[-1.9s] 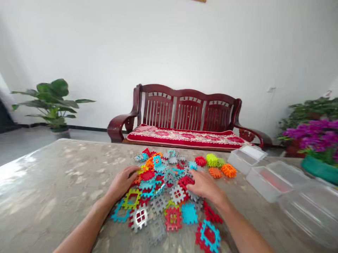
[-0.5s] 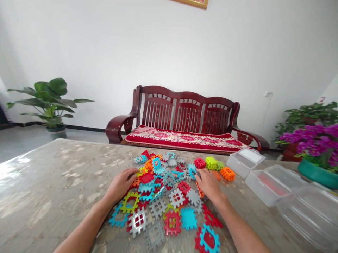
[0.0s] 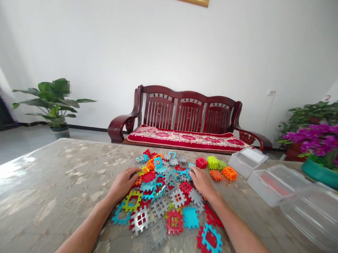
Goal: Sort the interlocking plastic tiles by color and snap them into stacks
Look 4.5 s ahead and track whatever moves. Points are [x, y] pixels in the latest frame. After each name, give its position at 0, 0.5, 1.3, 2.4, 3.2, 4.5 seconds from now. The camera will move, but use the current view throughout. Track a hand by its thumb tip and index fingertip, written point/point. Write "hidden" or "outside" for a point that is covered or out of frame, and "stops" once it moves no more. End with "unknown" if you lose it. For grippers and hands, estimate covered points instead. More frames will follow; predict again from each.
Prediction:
red plastic tile: [186, 188] [186, 188] [191, 174] [203, 160] hidden hidden
red plastic tile: hidden hidden [186, 195] [186, 195] [186, 195] [194, 174]
right hand: [191, 172]/[189, 168] [190, 192]/[190, 184] [192, 180]/[189, 170] [203, 161]/[204, 158] [189, 184]/[184, 179] [199, 178]/[191, 170]

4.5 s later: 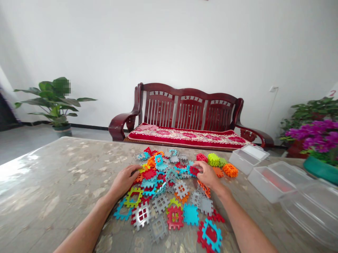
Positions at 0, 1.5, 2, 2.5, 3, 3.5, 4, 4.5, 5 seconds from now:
red plastic tile: [194, 171] [202, 163] hidden hidden hidden hidden hidden hidden hidden
left hand: [139, 171]/[143, 169] [139, 171]/[143, 169] [142, 170]/[145, 169] [146, 178]/[148, 171] [143, 177]/[144, 167] [144, 174]/[147, 171] [138, 166]/[142, 166] [138, 168]/[141, 166] [138, 169]/[142, 168]
right hand: [200, 175]/[192, 167] [200, 165]/[198, 165] [196, 173]/[193, 173] [196, 173]/[193, 172] [196, 173]/[193, 171] [173, 180]/[163, 169] [188, 173]/[182, 169] [171, 180]/[170, 177] [171, 189]/[169, 180]

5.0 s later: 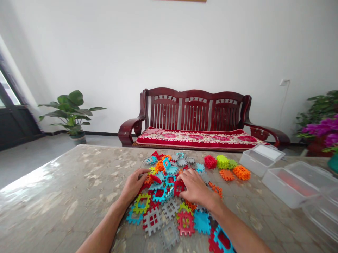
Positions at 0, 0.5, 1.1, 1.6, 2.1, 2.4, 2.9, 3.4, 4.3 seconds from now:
red plastic tile: [180, 188] [185, 178] [184, 177] [209, 158] [207, 158] [207, 158] hidden hidden hidden
right hand: [180, 193]/[178, 184] [189, 171]/[183, 167] [184, 184]/[185, 175] [209, 158]/[210, 155] [206, 159]/[207, 154] [207, 158]/[208, 155] [193, 168]/[186, 167] [192, 171]/[184, 170] [197, 172]/[195, 172]

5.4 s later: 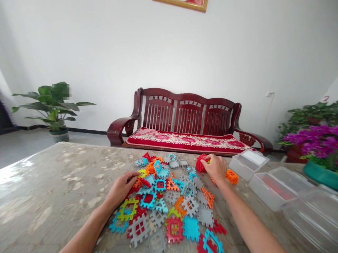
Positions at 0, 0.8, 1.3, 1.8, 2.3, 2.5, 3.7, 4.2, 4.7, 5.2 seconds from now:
red plastic tile: hidden hidden hidden [161, 184] [160, 183] [159, 182] [165, 174] [186, 166] [203, 177] [202, 183]
right hand: [203, 160]/[207, 159] [167, 189]/[160, 186] [164, 191]/[162, 186] [173, 172]/[169, 173] [164, 190]/[162, 186] [164, 187]/[164, 188] [171, 172]/[171, 176] [188, 168]/[187, 172] [206, 177]/[204, 174] [201, 189]/[199, 179]

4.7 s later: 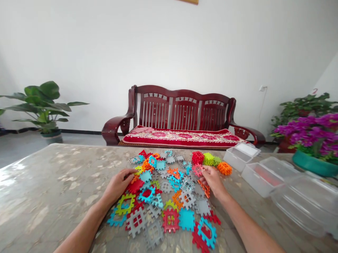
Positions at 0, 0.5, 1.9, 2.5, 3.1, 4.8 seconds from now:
red plastic tile: [198, 170] [198, 176] [197, 155] hidden hidden hidden
left hand: [134, 174]/[138, 172] [135, 174]/[138, 172] [134, 175]/[138, 173] [133, 176]/[138, 172] [134, 175]/[138, 173] [149, 155]/[149, 154]
right hand: [201, 170]/[199, 168] [197, 181]/[195, 173] [174, 177]/[171, 175] [158, 190]/[154, 184] [147, 182]/[144, 182] [167, 161]/[167, 159]

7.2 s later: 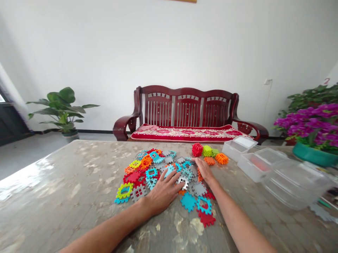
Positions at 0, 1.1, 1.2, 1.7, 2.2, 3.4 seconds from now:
left hand: [180, 195]/[186, 185] [177, 187]/[183, 184] [166, 176]/[174, 172] [130, 161]/[132, 157] [133, 161]/[137, 158] [134, 162]/[136, 158]
right hand: [196, 158]/[190, 160] [196, 162]/[191, 161] [196, 162]/[192, 161] [194, 169]/[191, 162] [191, 166]/[189, 162] [189, 166]/[187, 163]

